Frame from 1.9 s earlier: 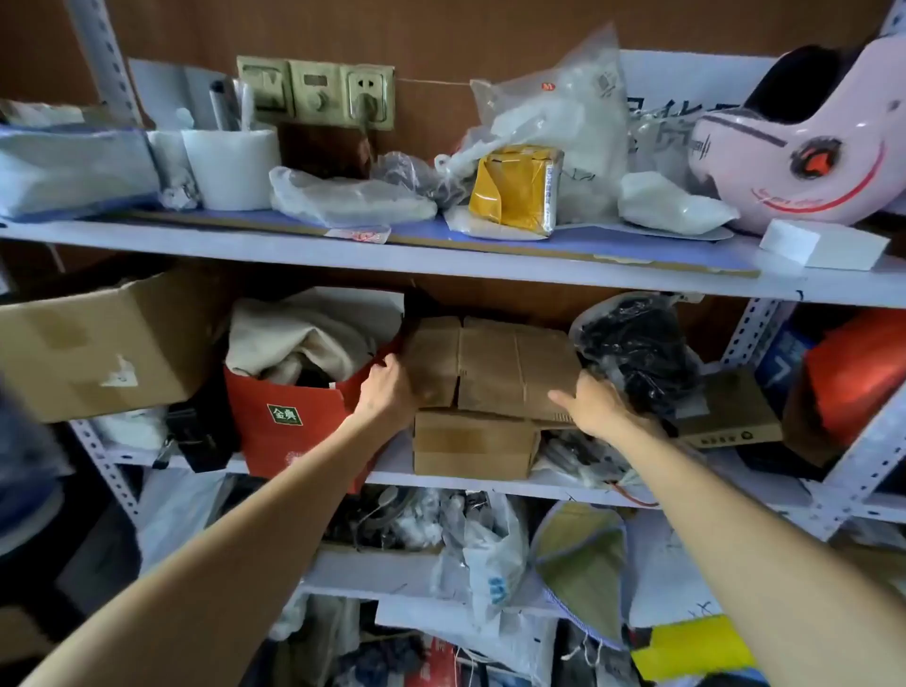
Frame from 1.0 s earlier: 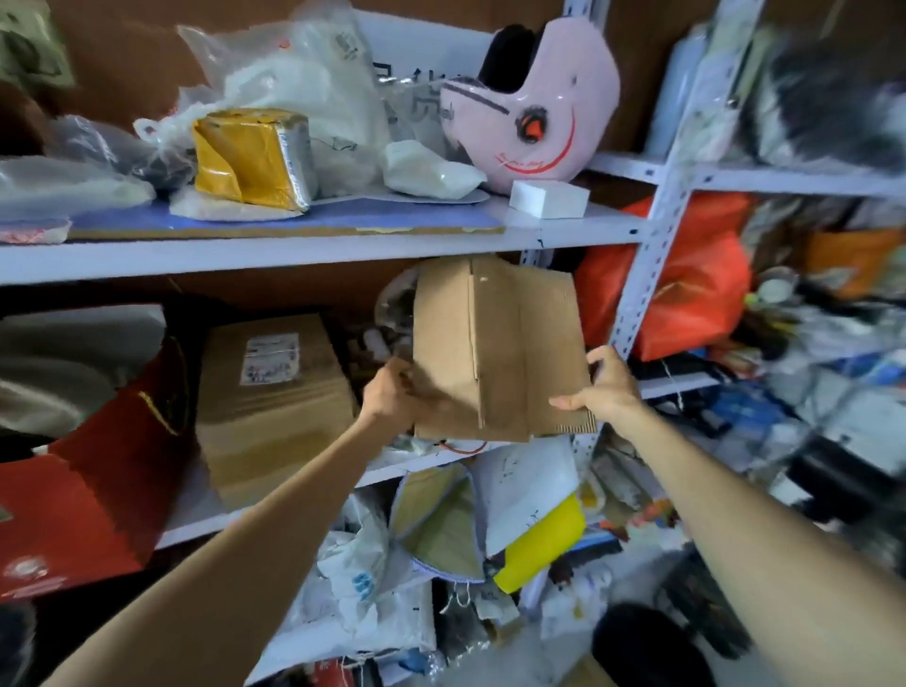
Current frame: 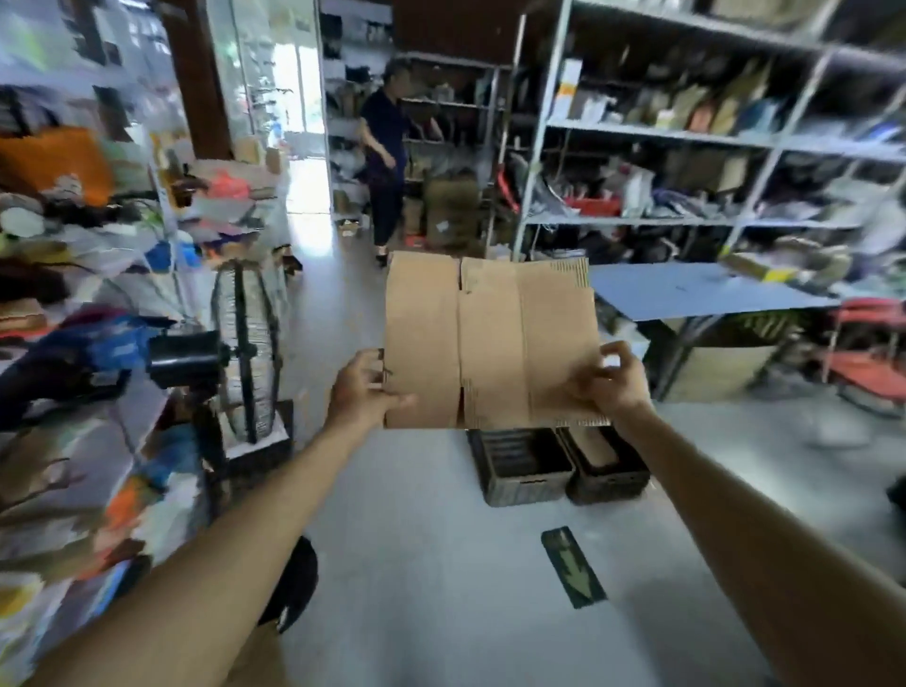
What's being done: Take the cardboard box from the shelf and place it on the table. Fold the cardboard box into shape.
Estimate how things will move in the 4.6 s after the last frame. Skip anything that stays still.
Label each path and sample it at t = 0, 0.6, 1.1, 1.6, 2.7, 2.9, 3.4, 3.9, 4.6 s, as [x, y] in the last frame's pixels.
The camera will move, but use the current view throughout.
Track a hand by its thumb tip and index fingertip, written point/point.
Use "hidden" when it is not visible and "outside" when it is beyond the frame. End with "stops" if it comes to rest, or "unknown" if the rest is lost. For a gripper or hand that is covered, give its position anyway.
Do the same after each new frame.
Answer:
small brown cardboard box: [491, 341] [805, 379] [822, 325] [848, 308] [805, 268] [789, 265] [758, 254] [731, 260] [726, 258]
left hand: [414, 404]/[393, 360] [706, 397]/[693, 354] [746, 332]/[735, 306] [787, 314]/[778, 293] [775, 278]/[759, 267] [766, 275]/[750, 266] [752, 261]/[729, 257] [727, 269]/[708, 265] [732, 254]/[699, 266]
right hand: [569, 389]/[596, 361] [875, 451]/outside [872, 373]/outside [890, 343]/outside [847, 284]/[847, 271] [825, 276]/[824, 266] [784, 264]/[781, 257] [760, 269]/[757, 263] [746, 269]/[745, 261]

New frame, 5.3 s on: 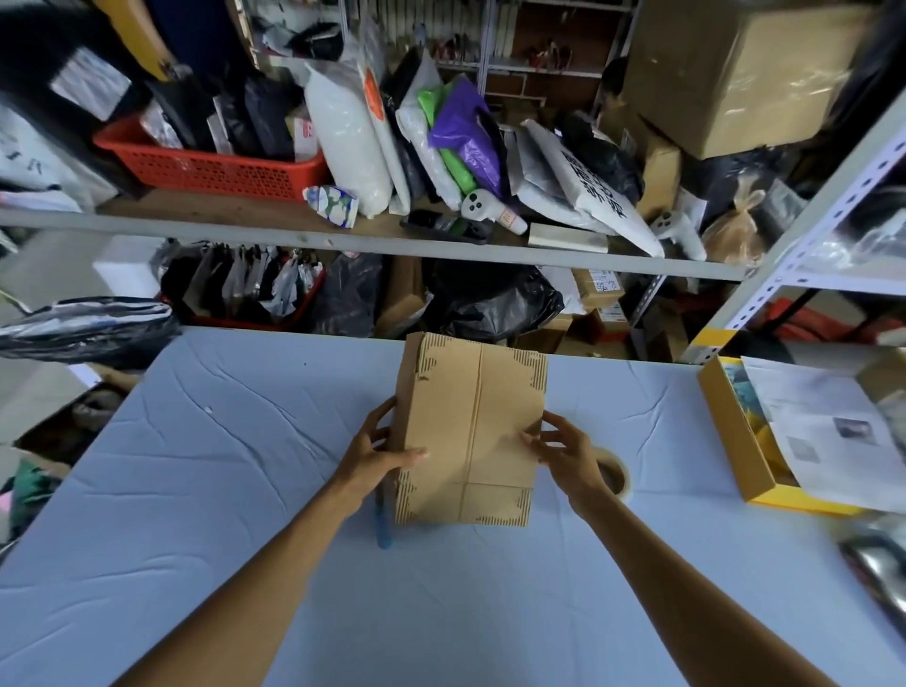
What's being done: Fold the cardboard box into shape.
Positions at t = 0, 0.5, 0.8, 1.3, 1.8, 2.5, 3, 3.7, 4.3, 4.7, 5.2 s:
small brown cardboard box: [467, 429] [474, 442] [479, 438] [479, 441] [485, 441] [477, 440] [482, 446] stops
left hand: [429, 455]/[399, 401] [430, 460]/[418, 419] [438, 443]/[417, 393] [424, 448]/[414, 395] [438, 447]/[415, 387] [426, 416]/[425, 415] [434, 429]/[408, 379] [433, 422]/[422, 418] [429, 425]/[420, 421] [431, 423]/[428, 414] [431, 429]/[415, 409]
right hand: [523, 433]/[530, 414] [529, 431]/[550, 411] [526, 439]/[541, 402] [527, 442]/[568, 387] [537, 434]/[553, 391] [539, 422]/[536, 410] [541, 438]/[556, 385] [541, 425]/[544, 425] [538, 425]/[545, 421] [539, 435]/[549, 424] [540, 436]/[556, 424]

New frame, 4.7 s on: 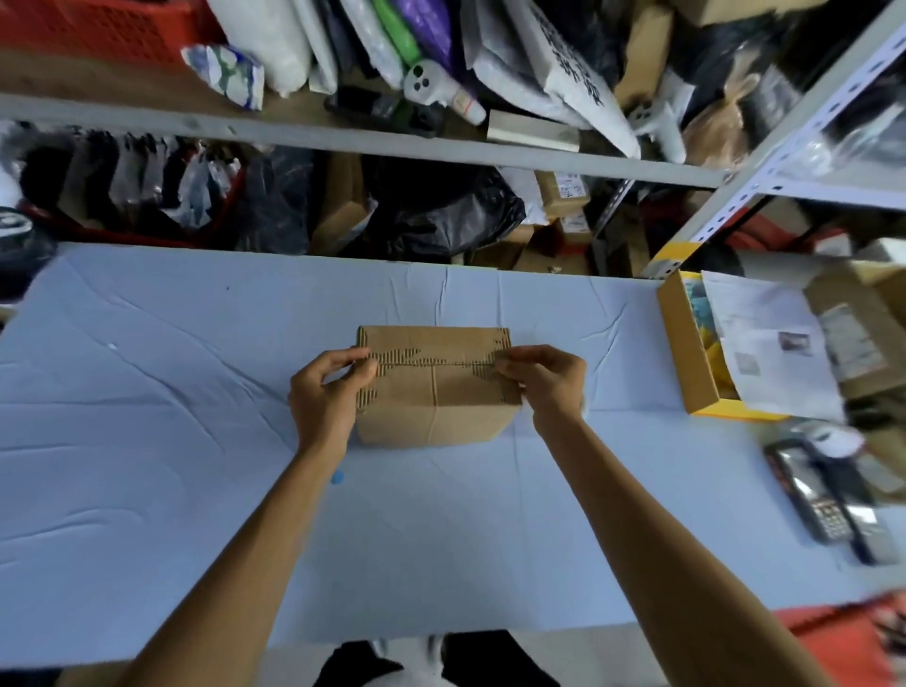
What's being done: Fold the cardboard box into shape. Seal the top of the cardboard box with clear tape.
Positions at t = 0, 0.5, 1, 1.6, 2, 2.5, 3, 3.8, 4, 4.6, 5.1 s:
roll of clear tape: [620, 494] [620, 494] [620, 494] [576, 396] [883, 347] hidden hidden hidden hidden hidden hidden
left hand: [373, 362]/[369, 353] [374, 368]/[353, 347] [372, 348]/[365, 322] [364, 351]/[339, 333] [551, 312]/[516, 266] [465, 284]/[467, 295] [407, 287]/[421, 267] [401, 249]/[398, 255] [419, 262]/[401, 268] [401, 311]/[394, 313] [336, 317]/[332, 320]
right hand: [495, 368]/[505, 356] [496, 369]/[513, 355] [505, 350]/[517, 345] [543, 421]/[543, 393] [574, 325]/[582, 290] [499, 358]/[499, 328] [546, 327]/[523, 258] [553, 285]/[496, 280] [572, 369]/[510, 320] [542, 354]/[558, 368] [583, 367]/[598, 381]

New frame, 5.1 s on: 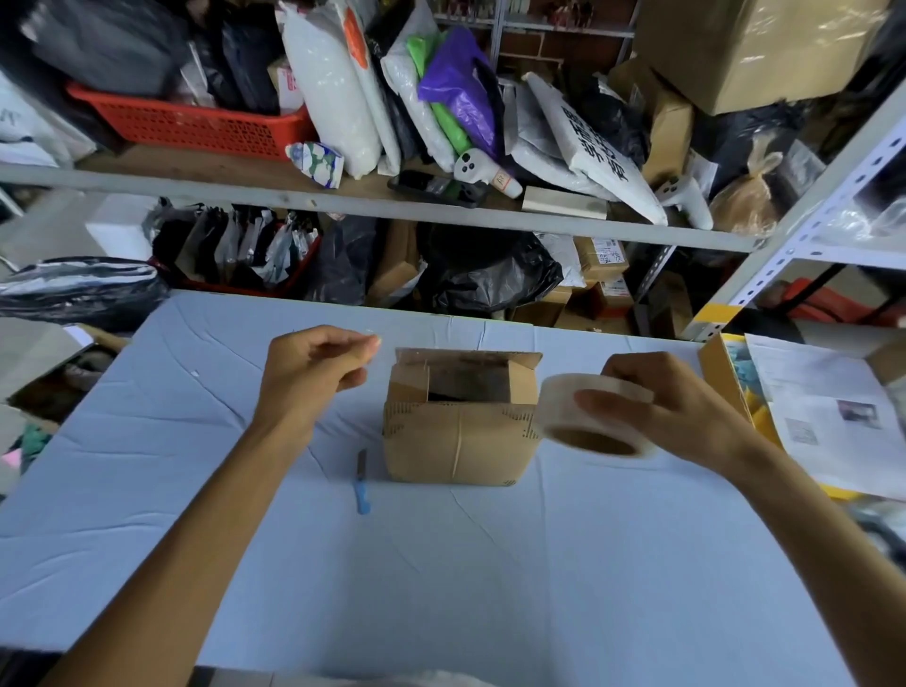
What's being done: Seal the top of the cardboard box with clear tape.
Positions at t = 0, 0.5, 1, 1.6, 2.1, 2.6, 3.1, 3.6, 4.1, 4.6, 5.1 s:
roll of clear tape: [595, 415] [605, 421] [598, 410] [584, 413] [580, 407] [580, 405] [577, 405] [587, 406] [578, 397] stops
left hand: [375, 339]/[371, 342] [395, 400]/[382, 393] [400, 399]/[382, 395] [401, 395]/[381, 399] [400, 396]/[382, 393] [401, 407]/[386, 376] [403, 402]/[390, 369] [402, 405]/[394, 331] [408, 392]/[409, 354] stops
right hand: [582, 389]/[605, 411] [571, 413]/[598, 407] [562, 401]/[604, 404] [550, 403]/[593, 407] [542, 402]/[590, 402] [538, 397]/[575, 372] [532, 403]/[552, 346] [535, 410]/[526, 351] [534, 405]/[527, 356] [538, 399]/[529, 358] [537, 406]/[546, 376]

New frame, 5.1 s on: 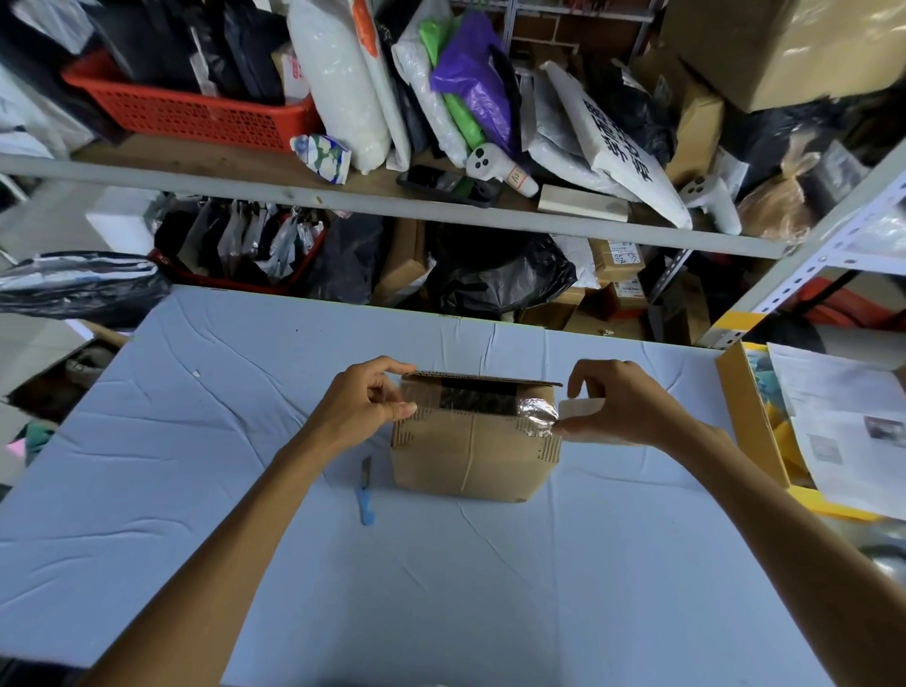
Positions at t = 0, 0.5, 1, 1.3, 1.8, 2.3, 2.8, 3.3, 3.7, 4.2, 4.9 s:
left hand: [414, 406]/[417, 372] [418, 397]/[415, 391] [417, 395]/[413, 392] [418, 392]/[411, 388] [410, 381]/[399, 391] [403, 392]/[402, 395] [410, 390]/[395, 394] [421, 382]/[398, 398] [409, 380]/[401, 387] [488, 410]/[480, 390] [475, 450]/[495, 399]
right hand: [552, 426]/[562, 392] [547, 405]/[547, 393] [536, 387]/[577, 381] [530, 389]/[573, 381] [526, 396]/[567, 384] [527, 396]/[565, 389] [529, 395]/[567, 391] [527, 395]/[568, 393] [537, 385]/[572, 389] [538, 387]/[575, 395] [563, 405]/[562, 404]

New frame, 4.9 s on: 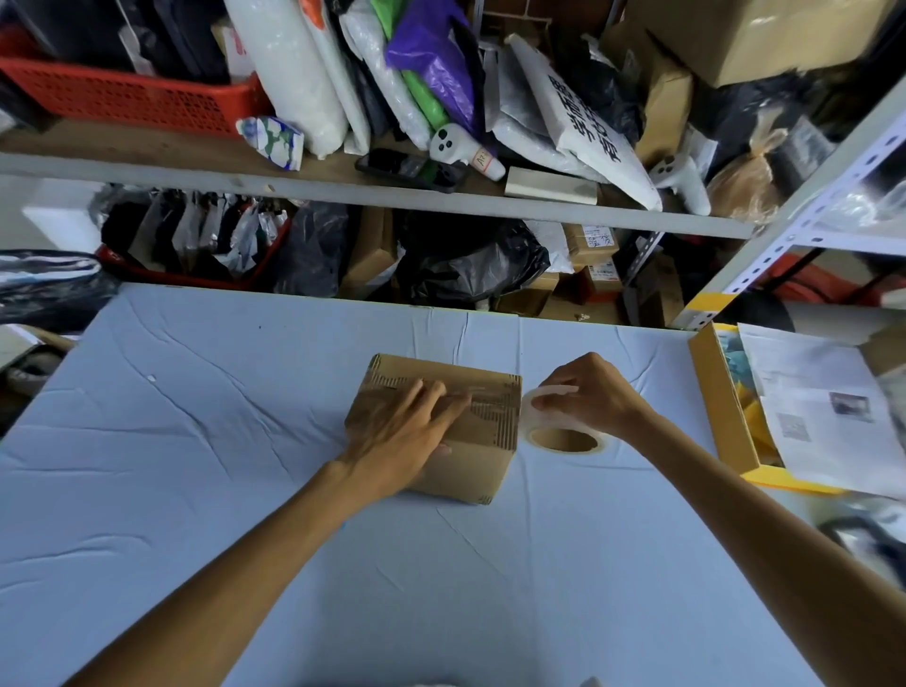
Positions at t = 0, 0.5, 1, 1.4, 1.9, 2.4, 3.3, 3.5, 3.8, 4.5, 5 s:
small brown cardboard box: [439, 428] [422, 397] [421, 395] [428, 395] [430, 392] [428, 390] [424, 388] [424, 388] [424, 388] [415, 375] [417, 378]
roll of clear tape: [563, 424] [540, 414] [560, 444] [583, 503] [573, 503] [568, 504] [542, 516] [544, 519] [548, 509] [556, 513] [567, 509]
small blue-handled knife: [336, 507] [336, 507] [336, 507] [336, 507] [336, 507] [336, 507] [336, 507] [331, 487] [360, 487] [477, 451] [497, 441]
left hand: [444, 449]/[463, 395] [417, 402]/[467, 361] [394, 398]/[470, 368] [395, 400]/[476, 380] [489, 440]/[473, 391] [473, 438]/[468, 391] [347, 463]/[333, 458] [347, 491]/[331, 479] [365, 492]/[370, 490] [473, 438]/[460, 448] [486, 432]/[480, 441]
right hand: [534, 399]/[533, 396] [515, 386]/[520, 382] [526, 411]/[527, 407] [527, 457]/[537, 456] [545, 461]/[537, 458] [551, 472]/[542, 466] [533, 483]/[524, 482] [534, 485]/[525, 484] [535, 478]/[528, 477] [539, 484]/[533, 481] [540, 464]/[541, 473]

